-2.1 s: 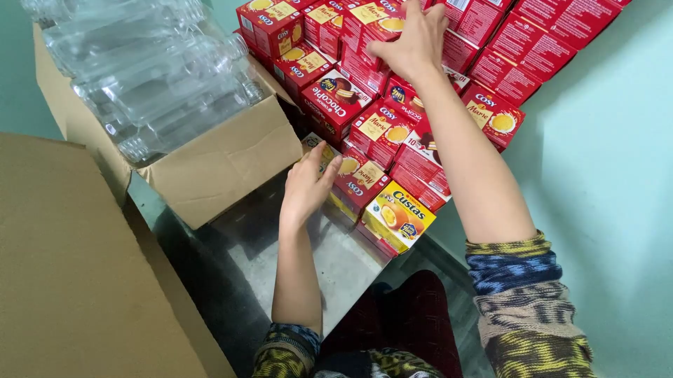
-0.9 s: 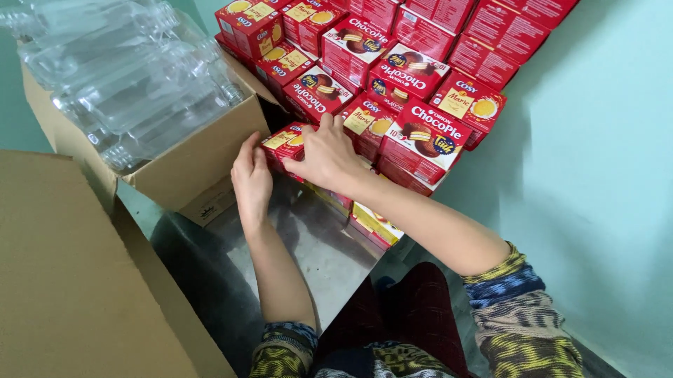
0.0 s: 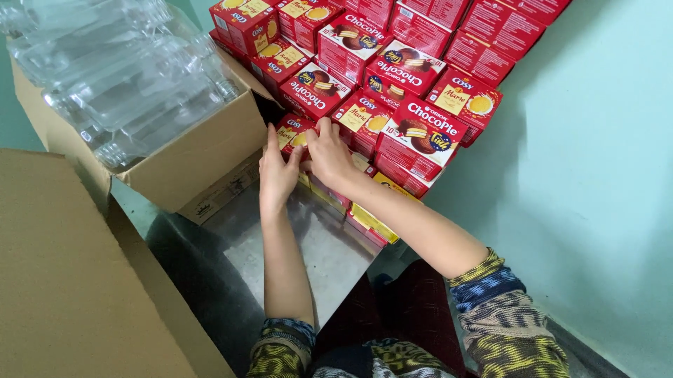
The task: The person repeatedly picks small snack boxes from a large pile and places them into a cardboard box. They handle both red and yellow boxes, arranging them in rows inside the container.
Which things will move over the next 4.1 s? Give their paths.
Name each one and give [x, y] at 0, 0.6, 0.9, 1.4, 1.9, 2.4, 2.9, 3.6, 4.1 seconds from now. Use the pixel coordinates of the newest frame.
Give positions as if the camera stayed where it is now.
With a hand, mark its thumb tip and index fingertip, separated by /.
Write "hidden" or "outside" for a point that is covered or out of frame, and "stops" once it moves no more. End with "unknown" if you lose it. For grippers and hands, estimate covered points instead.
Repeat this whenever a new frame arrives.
red Cosy Marie biscuit box: [293, 136] [301, 141] [304, 147] stops
red ChocoPie box: [423, 135] [423, 135] [423, 135] [423, 146] [407, 177] [395, 202] [389, 200] stops
red Cosy Marie biscuit box: [463, 102] [463, 102] [463, 102] [463, 102] [463, 102] [463, 102] [461, 112] [326, 146] [339, 157]
left hand: [300, 147]/[272, 125] [334, 159]/[314, 144] [387, 177]/[373, 134] [399, 178]/[376, 130] [382, 179]/[368, 155] [375, 213]/[374, 176] [364, 186]/[347, 155] [302, 148]/[290, 129] [341, 165]/[322, 144]
right hand: [303, 169]/[313, 141] [334, 170]/[336, 142] [399, 165]/[428, 125] [412, 176]/[430, 145] [396, 211]/[409, 188] [405, 205]/[416, 192] [447, 139]/[503, 97] [327, 185]/[345, 138] [381, 101]/[410, 66]

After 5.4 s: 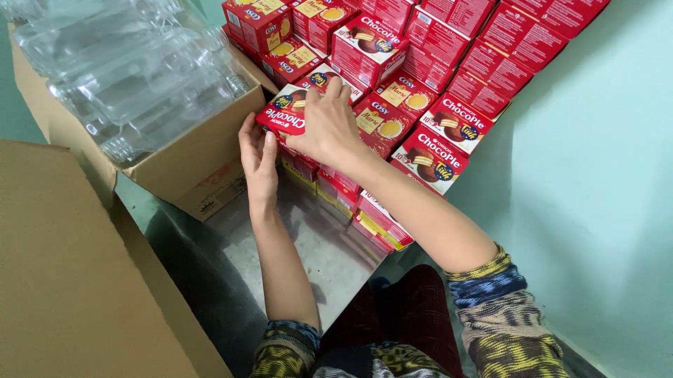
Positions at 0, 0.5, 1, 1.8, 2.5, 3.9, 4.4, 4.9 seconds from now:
red ChocoPie box: [290, 111] [292, 104] [289, 104] [301, 123] stops
left hand: [271, 135]/[251, 112] [281, 131]/[257, 120] [289, 129]/[257, 109] [309, 144]/[283, 124] [332, 167]/[310, 142] [147, 278]/[84, 223] outside outside
right hand: [290, 139]/[314, 100] [291, 133]/[320, 87] [289, 134]/[314, 92] [339, 155]/[345, 111] [337, 168]/[337, 126] [147, 243]/[50, 183] outside outside

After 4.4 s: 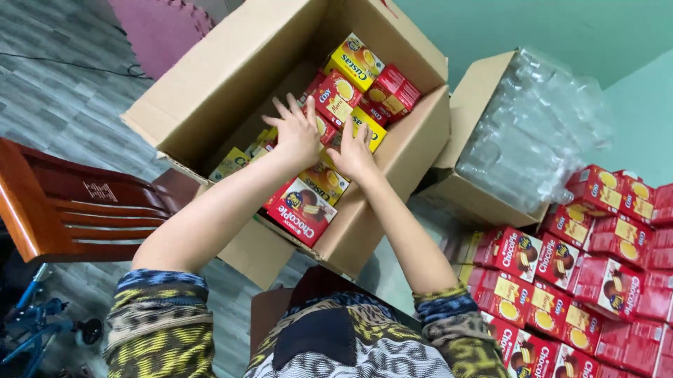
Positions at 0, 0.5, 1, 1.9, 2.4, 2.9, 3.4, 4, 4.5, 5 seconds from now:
red Cosy Marie biscuit box: [319, 126] [330, 126] [425, 158] [565, 319] [594, 337] [590, 330] stops
left hand: [313, 146]/[310, 101] [323, 151]/[315, 79] [419, 189]/[415, 98] [539, 308]/[579, 283] [568, 357]/[584, 324] [500, 300]/[526, 296] [427, 199]/[445, 168] [339, 123]/[317, 75] [331, 102]/[293, 44] [335, 94]/[309, 50]
right hand: [326, 153]/[350, 116] [332, 146]/[345, 109] [443, 173]/[460, 121] [573, 327]/[592, 338] [562, 348]/[596, 357] [561, 306]/[573, 307] [445, 187]/[457, 163] [340, 112]/[352, 83] [357, 83]/[354, 88] [363, 89]/[360, 83]

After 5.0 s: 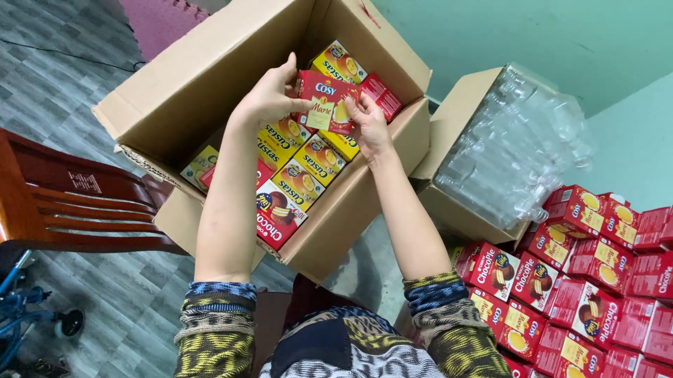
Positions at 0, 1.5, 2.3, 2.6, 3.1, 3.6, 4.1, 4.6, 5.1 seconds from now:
red Cosy Marie biscuit box: [328, 103] [334, 107] [405, 176] [410, 224] [509, 308] outside outside outside outside
left hand: [315, 102]/[293, 57] [315, 121]/[311, 86] [389, 206]/[400, 150] [406, 238]/[426, 198] [524, 299]/[520, 261] outside outside [486, 345]/[501, 344] [417, 228]/[439, 209]
right hand: [347, 98]/[347, 93] [348, 117]/[352, 91] [411, 152]/[382, 158] [444, 208]/[414, 200] [514, 318]/[538, 306] outside outside [505, 358]/[545, 361] [425, 232]/[445, 210]

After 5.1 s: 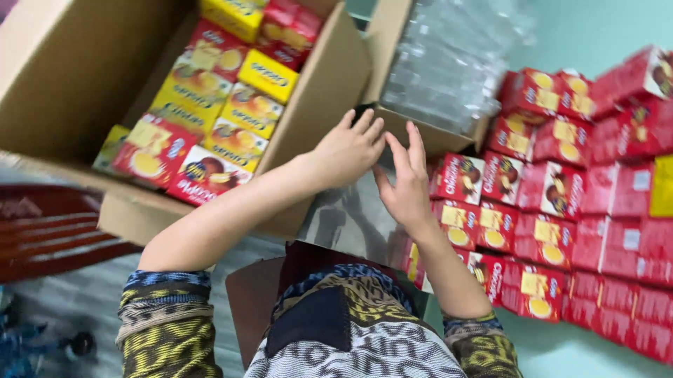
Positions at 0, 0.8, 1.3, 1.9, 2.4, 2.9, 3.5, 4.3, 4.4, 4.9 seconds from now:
red Cosy Marie biscuit box: [154, 150] [169, 143] [163, 144] [150, 145] [163, 81] [170, 74] [162, 59] [165, 55] [170, 53] [321, 48]
left hand: [368, 162]/[385, 137] [183, 117]/[169, 110] [183, 117]/[164, 118] [189, 124]/[160, 122] [141, 52]/[148, 77] [158, 68]/[151, 47] [161, 71]/[145, 24] [162, 46]/[162, 47] [163, 42]/[167, 49] [280, 16]/outside
right hand: [374, 164]/[388, 135] [192, 119]/[193, 109] [204, 133]/[205, 114] [205, 118]/[200, 104] [200, 66]/[213, 60] [214, 48]/[219, 50] [211, 65]/[218, 37] [227, 46]/[211, 70] [232, 49]/[222, 67] [369, 61]/[336, 56]

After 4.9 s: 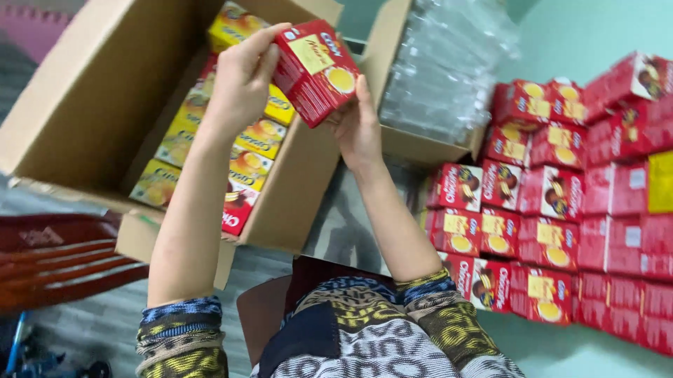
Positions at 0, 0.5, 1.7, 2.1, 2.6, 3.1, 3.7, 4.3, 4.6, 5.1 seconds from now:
red Cosy Marie biscuit box: [317, 71] [510, 161] [585, 191] [577, 188] stops
red ChocoPie box: [238, 208] [238, 208] [238, 208] [238, 208] [238, 208] [222, 197] [221, 200] [203, 120] [205, 96] [209, 107]
left hand: [279, 46]/[288, 30] [505, 157]/[494, 104] [543, 215]/[544, 185] [500, 205]/[525, 193] [331, 131]/[330, 117] [246, 185]/[230, 163] [238, 206]/[227, 183] [223, 120]/[192, 129] [211, 98]/[199, 113] [207, 100]/[167, 78]
right hand: [361, 80]/[332, 78] [501, 183]/[530, 170] [546, 217]/[577, 210] [518, 198]/[545, 180] [337, 129]/[335, 103] [229, 141]/[226, 125] [237, 142]/[240, 127] [228, 108]/[250, 99] [233, 91]/[249, 93] [240, 99]/[242, 87]

